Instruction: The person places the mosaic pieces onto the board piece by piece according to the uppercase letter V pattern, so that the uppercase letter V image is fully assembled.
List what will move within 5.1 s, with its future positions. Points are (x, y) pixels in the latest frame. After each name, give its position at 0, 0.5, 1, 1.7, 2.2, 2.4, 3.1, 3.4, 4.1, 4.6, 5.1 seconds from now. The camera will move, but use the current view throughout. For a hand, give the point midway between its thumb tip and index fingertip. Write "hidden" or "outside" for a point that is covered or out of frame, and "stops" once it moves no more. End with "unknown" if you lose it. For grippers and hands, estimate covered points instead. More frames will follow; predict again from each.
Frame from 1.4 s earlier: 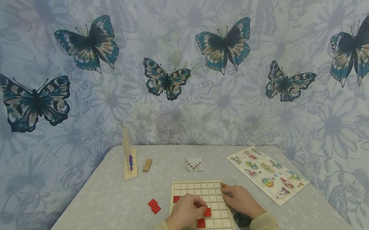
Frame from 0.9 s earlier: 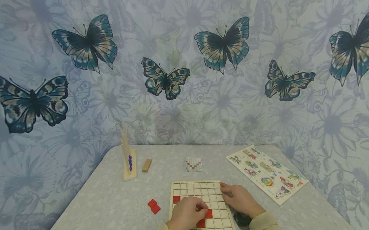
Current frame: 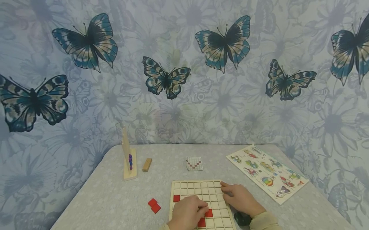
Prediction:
red square mosaic tile: (152, 203) (152, 203) (152, 203) (154, 202) (155, 202) (155, 202) (154, 201) (153, 200) (163, 197) (186, 197) (207, 194)
left hand: (204, 208) (158, 181) (146, 196) (148, 203) (149, 203) (149, 203) (147, 199) (147, 197) (156, 194) (179, 194) (200, 192)

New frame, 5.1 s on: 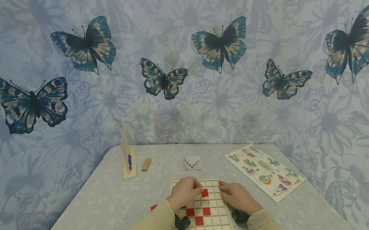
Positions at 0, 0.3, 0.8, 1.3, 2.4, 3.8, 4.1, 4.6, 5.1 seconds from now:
red square mosaic tile: (205, 193) (211, 197) (212, 203) stops
left hand: (198, 191) (205, 195) (206, 200) (206, 200) (163, 193) (152, 206) (151, 204) stops

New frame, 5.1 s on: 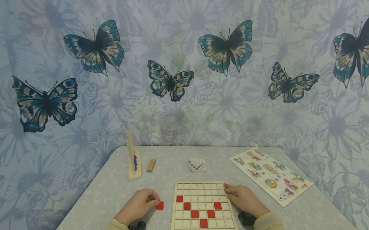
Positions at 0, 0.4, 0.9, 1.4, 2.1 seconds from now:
red square mosaic tile: (160, 206) (159, 205) (162, 202) (189, 193) (223, 196)
left hand: (154, 203) (155, 202) (157, 199) (184, 190) (215, 194)

